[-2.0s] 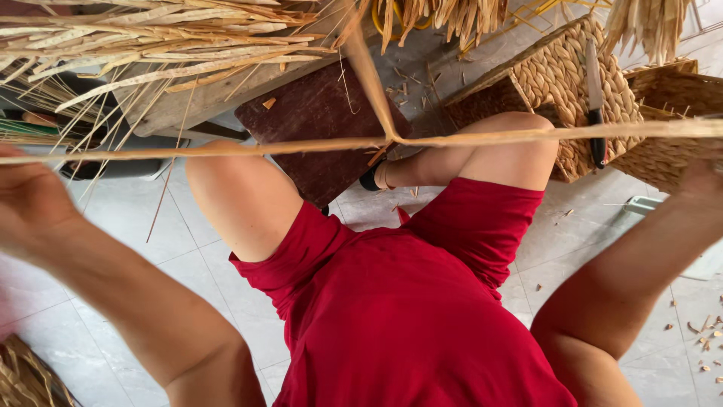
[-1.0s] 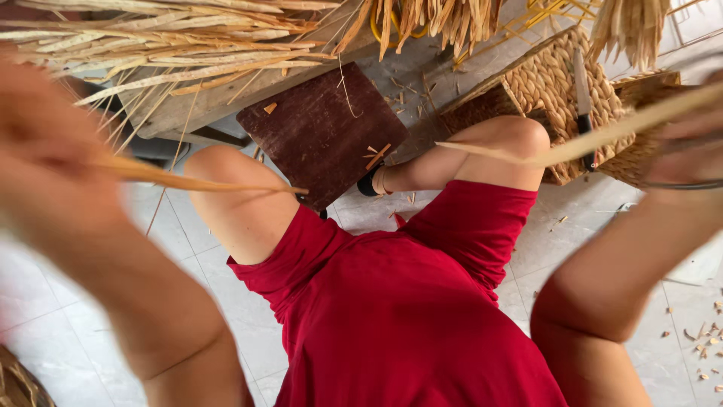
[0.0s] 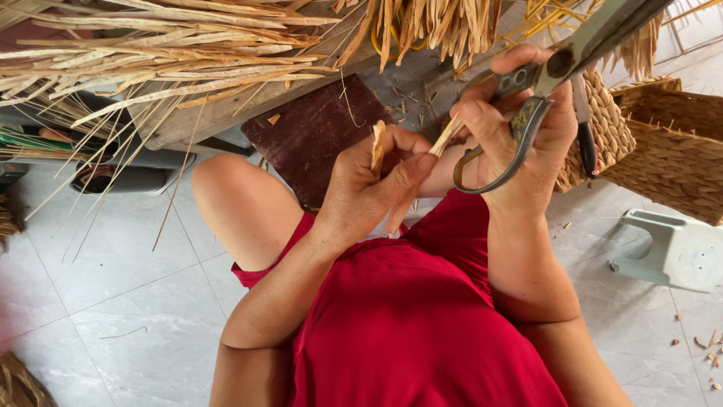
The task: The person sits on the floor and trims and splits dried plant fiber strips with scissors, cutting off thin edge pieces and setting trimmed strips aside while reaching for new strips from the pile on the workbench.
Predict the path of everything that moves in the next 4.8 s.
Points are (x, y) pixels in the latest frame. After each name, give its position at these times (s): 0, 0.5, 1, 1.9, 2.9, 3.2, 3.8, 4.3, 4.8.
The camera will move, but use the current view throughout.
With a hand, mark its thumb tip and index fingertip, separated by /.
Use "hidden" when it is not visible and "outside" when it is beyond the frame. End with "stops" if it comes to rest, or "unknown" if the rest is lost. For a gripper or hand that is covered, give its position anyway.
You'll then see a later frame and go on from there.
large metal scissors: (556, 68) (438, 159) (436, 161) (462, 138) (428, 168) (427, 165) (427, 164) (437, 151) (561, 148)
dried fiber strip: (435, 149) (418, 139) (420, 144) (421, 148) (406, 137) (407, 138) (407, 141) (423, 145) (463, 179)
left hand: (422, 156)/(425, 159) (411, 137)/(409, 138) (413, 144)/(409, 148) (423, 153)/(415, 131) (399, 145)/(403, 149) (402, 146)/(404, 150) (403, 151)/(406, 155) (417, 157)/(416, 151) (383, 135)/(421, 135)
right hand: (465, 108)/(505, 65) (397, 197)/(436, 132) (401, 204)/(431, 140) (411, 158)/(449, 130) (393, 204)/(420, 142) (393, 200)/(421, 145) (407, 200)/(416, 161) (401, 184)/(421, 146) (486, 179)/(510, 151)

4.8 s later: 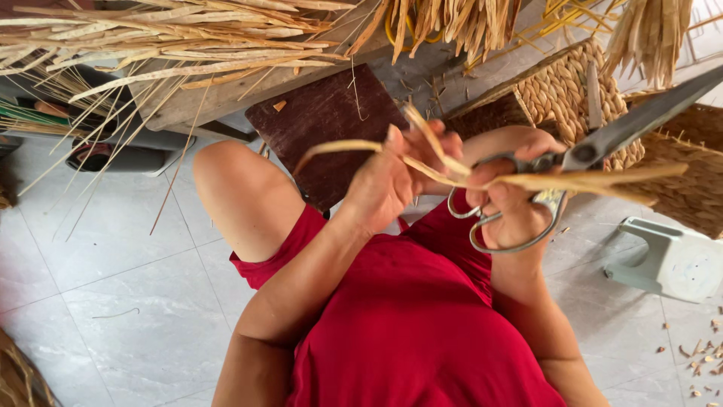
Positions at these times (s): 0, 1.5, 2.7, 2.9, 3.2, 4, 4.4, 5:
large metal scissors: (578, 156) (520, 186) (395, 163) (365, 96) outside (463, 170) (462, 166) (476, 171)
dried fiber strip: (474, 181) (428, 172) (232, 125) (189, 72) outside hidden hidden hidden
dried fiber strip: hidden hidden hidden hidden hidden outside outside (407, 113)
left hand: (395, 131)/(433, 133) (404, 185)/(406, 196) (88, 71)/(126, 61) outside outside (393, 35)/(380, 32) (127, 12)/outside (393, 140)/(393, 108)
right hand: (498, 183)/(525, 155) (503, 228)/(508, 179) (389, 180)/(396, 154) (360, 122)/(369, 92) (306, 34)/outside (445, 187)/(457, 165) (443, 184)/(454, 160) (449, 230)/(475, 159)

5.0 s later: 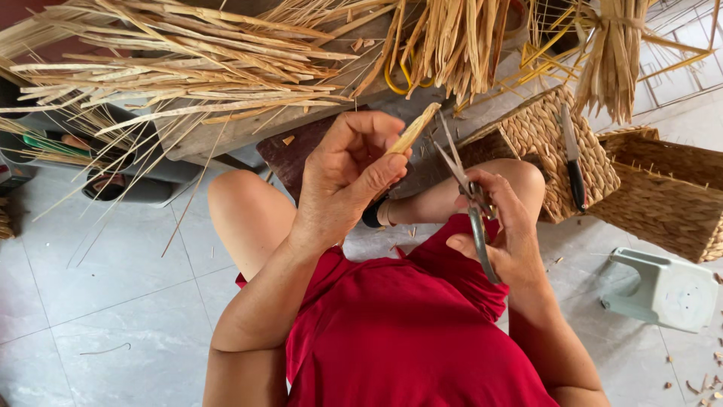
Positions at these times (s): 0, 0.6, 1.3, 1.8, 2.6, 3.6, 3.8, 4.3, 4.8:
large metal scissors: (469, 190) (471, 194) (509, 212) (539, 162) (533, 147) (499, 163) (499, 160) (494, 155) (529, 143)
dried fiber strip: (409, 136) (436, 161) (443, 160) (471, 171) (470, 157) (456, 149) (454, 149) (449, 153) (450, 156)
left hand: (397, 158)/(397, 131) (426, 173)/(427, 153) (437, 169)/(439, 156) (461, 176)/(460, 166) (460, 173)/(452, 162) (450, 157)/(443, 147) (451, 159)/(443, 148) (450, 157)/(438, 151) (445, 149)/(441, 141)
right hand: (447, 243)/(468, 180) (450, 245)/(476, 180) (473, 238)/(499, 195) (474, 181)/(512, 150) (471, 159)/(510, 135) (462, 154)/(501, 142) (463, 158)/(500, 142) (457, 156)/(486, 139) (457, 154)/(498, 129)

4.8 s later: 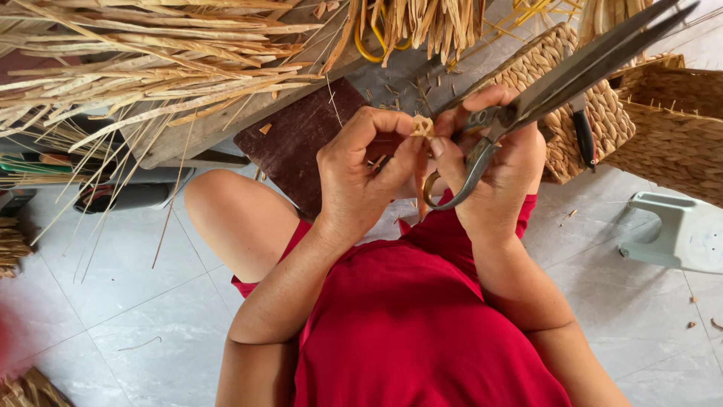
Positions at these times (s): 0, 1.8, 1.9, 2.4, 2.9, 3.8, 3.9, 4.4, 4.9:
large metal scissors: (511, 118) hidden (709, 135) (538, 111) (542, 82) (422, 155) (422, 158) (447, 155) (471, 134)
dried fiber strip: (423, 141) hidden (266, 253) (414, 158) (393, 169) (356, 143) stops
split half of fiber strip: hidden hidden (580, 144) (458, 138) (435, 159) (403, 142) (402, 142) (404, 146) (429, 187)

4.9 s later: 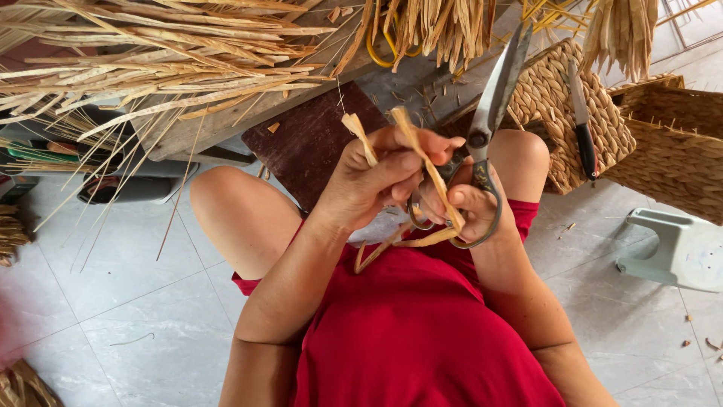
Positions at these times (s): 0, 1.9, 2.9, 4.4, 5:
large metal scissors: (479, 138) (504, 141) (469, 157) (441, 174) (452, 171)
dried fiber strip: (364, 141) hidden (427, 136) (424, 183) (432, 181)
split half of fiber strip: (438, 187) hidden (298, 12) stops
right hand: (460, 193)/(432, 164) (492, 170)/(480, 146) (417, 197)/(440, 154) (411, 215)/(440, 157) (423, 205)/(439, 168)

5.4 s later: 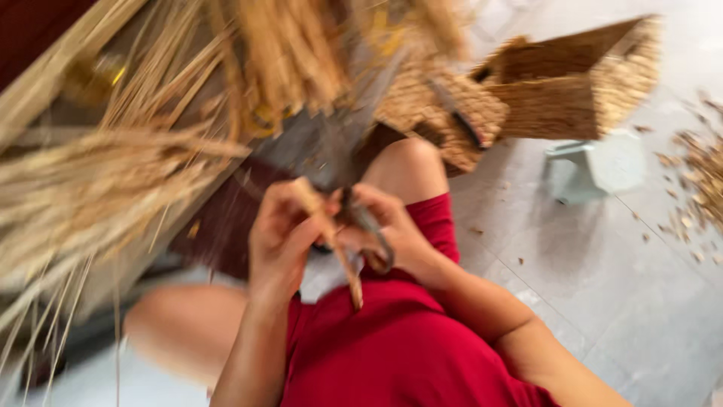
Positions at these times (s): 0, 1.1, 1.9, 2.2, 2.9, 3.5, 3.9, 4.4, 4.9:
large metal scissors: (356, 215) (365, 217) (363, 217) (369, 207) (393, 156) (395, 174) (395, 173) (390, 184) (394, 188)
dried fiber strip: (331, 235) (353, 226) (349, 225) (351, 228) hidden hidden hidden hidden hidden
dried fiber strip: hidden hidden hidden hidden hidden (220, 78) (220, 78) (217, 86) (189, 70)
left hand: (319, 216)/(307, 194) (335, 208)/(326, 203) stops
right hand: (340, 238)/(337, 210) (359, 262)/(355, 201) (350, 253)/(351, 210) (353, 246)/(357, 204) (382, 186)/(382, 162) (385, 199)/(384, 176) (385, 197)/(384, 176) (377, 207)/(376, 183) (380, 211)/(378, 186)

